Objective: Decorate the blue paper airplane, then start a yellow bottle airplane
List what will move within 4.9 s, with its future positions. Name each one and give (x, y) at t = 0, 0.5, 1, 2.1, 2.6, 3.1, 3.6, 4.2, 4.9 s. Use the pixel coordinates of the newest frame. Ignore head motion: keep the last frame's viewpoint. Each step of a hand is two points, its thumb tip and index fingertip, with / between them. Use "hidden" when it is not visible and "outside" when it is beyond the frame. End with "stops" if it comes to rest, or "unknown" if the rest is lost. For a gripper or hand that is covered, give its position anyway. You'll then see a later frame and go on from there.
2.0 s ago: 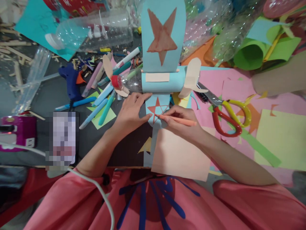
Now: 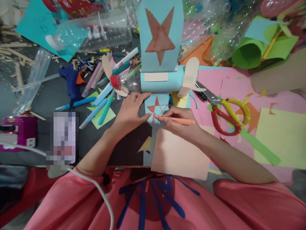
orange marker pen: (176, 121) (179, 120) (177, 118) (179, 117) (178, 120) (179, 117) (180, 117) (188, 108) (181, 116)
right hand: (161, 120)/(163, 123) (161, 119)/(165, 122) (161, 116)/(165, 121) (164, 116)/(167, 120) (163, 118)/(167, 123) (163, 116)/(168, 121) (162, 116)/(169, 121) (172, 105)/(176, 110) (163, 116)/(168, 120)

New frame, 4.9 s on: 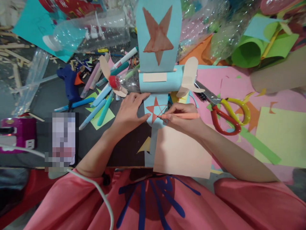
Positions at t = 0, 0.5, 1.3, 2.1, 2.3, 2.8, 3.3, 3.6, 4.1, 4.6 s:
orange marker pen: (181, 116) (186, 107) (182, 108) (186, 107) (184, 107) (184, 108) (185, 108) (186, 106) (185, 108) (189, 104)
right hand: (163, 116)/(168, 120) (169, 105)/(171, 107) (165, 106)/(167, 109) (168, 106)/(172, 110) (168, 105)/(169, 108) (167, 107)/(170, 111) (168, 109)/(172, 112) (168, 105)/(171, 108) (166, 105)/(170, 110) (170, 103)/(174, 107)

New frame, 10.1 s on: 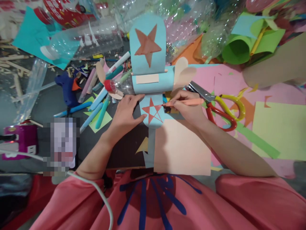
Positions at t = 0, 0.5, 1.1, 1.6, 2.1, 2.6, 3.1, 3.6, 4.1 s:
orange marker pen: (184, 102) (182, 105) (171, 110) (171, 110) (171, 111) (173, 112) (172, 109) (172, 111) (176, 108)
right hand: (171, 103)/(173, 107) (167, 104)/(172, 109) (158, 109)/(159, 109) (159, 110)/(158, 111) (157, 112)/(160, 114) (160, 112)/(162, 114) (158, 108)/(160, 110) (158, 112)/(160, 114) (163, 108)/(164, 110)

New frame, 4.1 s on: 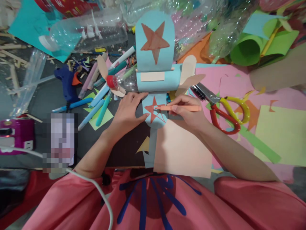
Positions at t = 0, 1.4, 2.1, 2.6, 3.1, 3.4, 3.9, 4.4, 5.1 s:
orange marker pen: (180, 108) (177, 113) (179, 118) (180, 116) (178, 118) (178, 117) (182, 115) (177, 110) (176, 114)
right hand: (167, 107)/(167, 110) (161, 114)/(160, 116) (160, 117)/(163, 122) (162, 114)/(167, 120) (160, 116)/(162, 122) (161, 115)/(163, 121) (164, 112)/(168, 118) (161, 108)/(161, 111) (159, 113)/(163, 118)

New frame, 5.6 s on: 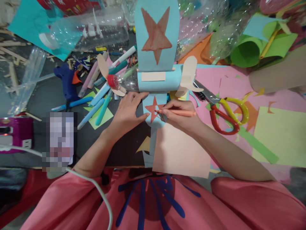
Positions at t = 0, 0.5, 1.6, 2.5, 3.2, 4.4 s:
right hand: (159, 110)/(161, 115) (160, 109)/(159, 111) (160, 112)/(163, 117) (161, 107)/(164, 109) (160, 115)/(164, 118) (162, 107)/(168, 112)

